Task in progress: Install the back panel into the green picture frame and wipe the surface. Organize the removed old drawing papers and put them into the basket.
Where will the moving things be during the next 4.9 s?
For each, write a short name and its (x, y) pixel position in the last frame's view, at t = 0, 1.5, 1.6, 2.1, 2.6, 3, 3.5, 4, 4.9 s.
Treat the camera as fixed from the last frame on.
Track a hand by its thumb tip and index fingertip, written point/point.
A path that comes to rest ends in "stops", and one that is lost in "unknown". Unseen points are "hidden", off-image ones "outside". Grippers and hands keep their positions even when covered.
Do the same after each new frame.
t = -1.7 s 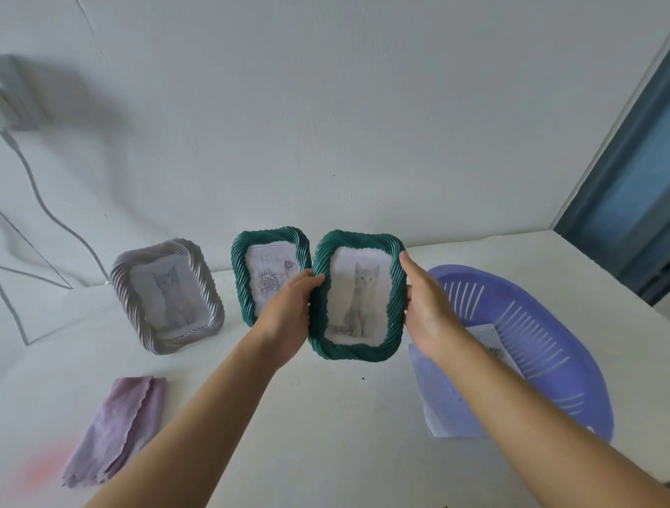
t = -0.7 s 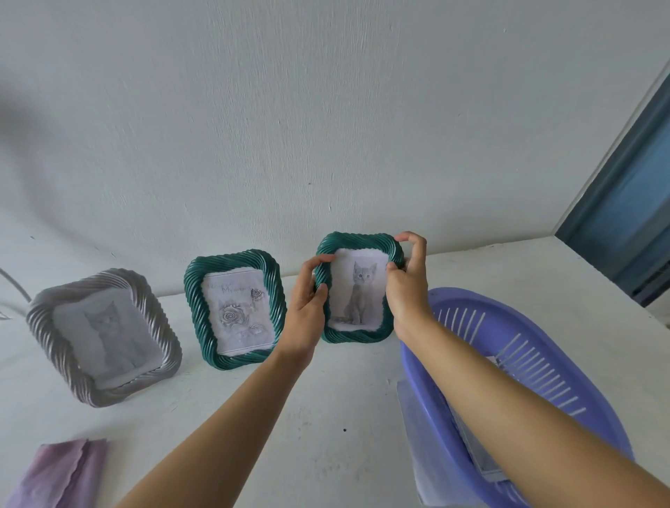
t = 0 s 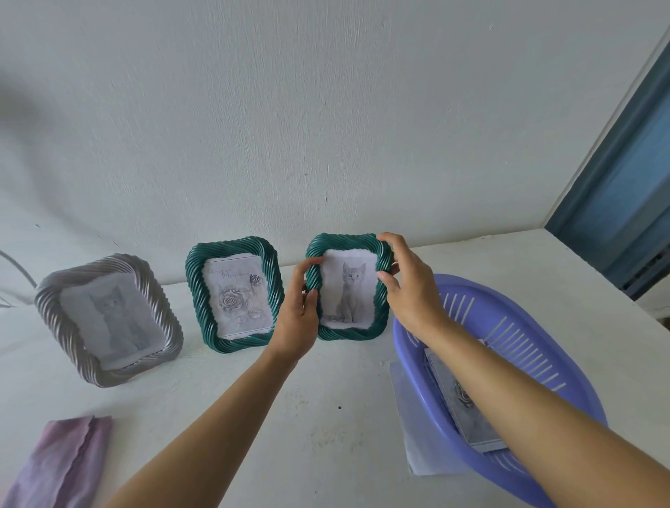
purple plastic basket: (500, 377) (511, 368) (514, 366) (515, 369) (520, 369) (526, 368) (525, 367) (517, 374) (538, 367)
stack of old drawing papers: (421, 429) (421, 429) (421, 429) (437, 415) (438, 416) (442, 419) (413, 407) (384, 412) (447, 416)
left hand: (309, 293)/(323, 262) (421, 406)/(402, 358) (421, 406)/(404, 356) (423, 404)/(400, 358) (423, 402)/(399, 350) (415, 404)/(412, 372) (385, 392)/(389, 363) (356, 407)/(358, 374) (424, 398)/(424, 366)
right hand: (382, 273)/(379, 240) (436, 379)/(434, 345) (443, 367)/(440, 335) (445, 394)/(437, 357) (451, 388)/(444, 351) (457, 384)/(449, 347) (453, 382)/(447, 348) (440, 393)/(435, 359) (467, 373)/(458, 339)

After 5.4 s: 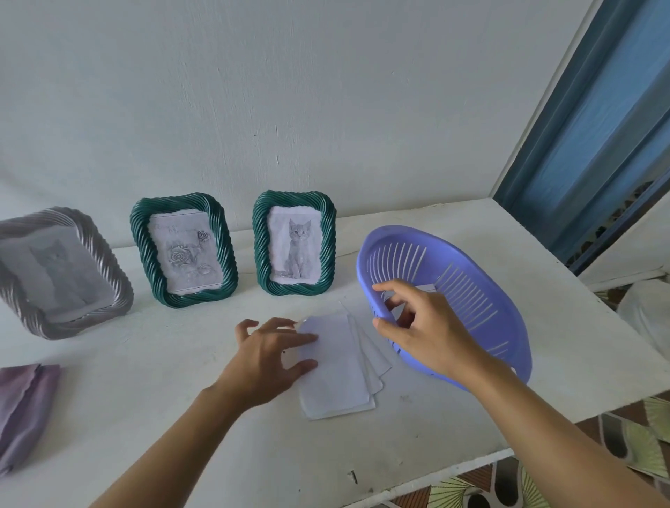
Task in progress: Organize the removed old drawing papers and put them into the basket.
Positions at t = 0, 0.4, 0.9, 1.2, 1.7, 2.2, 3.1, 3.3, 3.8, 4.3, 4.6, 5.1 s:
stack of old drawing papers: (336, 363) (334, 352) (334, 350) (324, 344) (240, 342) (164, 357) (237, 324) (263, 315) (412, 257) (456, 292) (459, 311) (452, 310)
left hand: (316, 359)/(315, 335) (315, 346)/(301, 296) (315, 344)/(298, 320) (303, 341)/(293, 315) (234, 331)/(200, 301) (193, 344)/(172, 326) (221, 319)/(216, 306) (249, 312)/(261, 295) (355, 254)/(355, 211) (393, 284)/(395, 249) (407, 287)/(404, 259) (412, 290)/(399, 274)
right hand: (376, 320)/(373, 293) (367, 328)/(365, 300) (363, 332)/(361, 302) (358, 329)/(361, 301) (298, 323)/(287, 298) (235, 339)/(226, 309) (290, 317)/(293, 281) (309, 309)/(312, 266) (406, 263)/(408, 227) (442, 292)/(431, 269) (441, 309)/(430, 283) (436, 303)/(430, 283)

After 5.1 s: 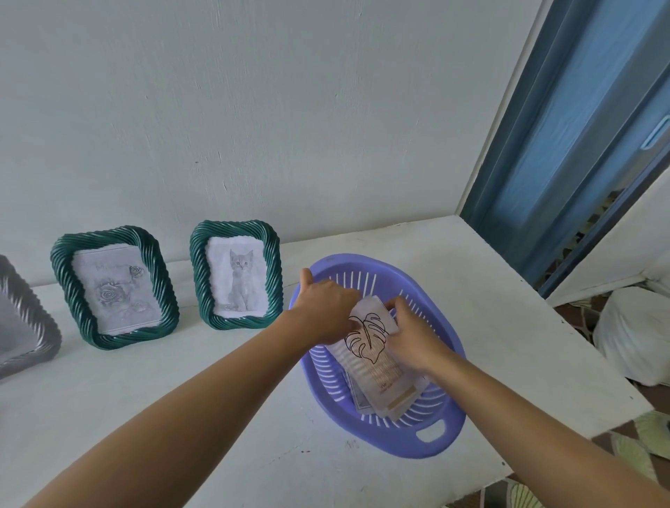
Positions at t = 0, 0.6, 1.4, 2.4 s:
purple plastic basket: (381, 354) (381, 354) (390, 351) (365, 360)
stack of old drawing papers: (375, 356) (372, 362) (358, 386) (358, 386)
left hand: (362, 320)/(351, 303) (317, 310)/(316, 288) (312, 338)/(303, 306) (296, 343)/(294, 312)
right hand: (388, 333)/(383, 312) (381, 354)/(383, 315) (424, 327)/(421, 297) (417, 320)/(398, 295)

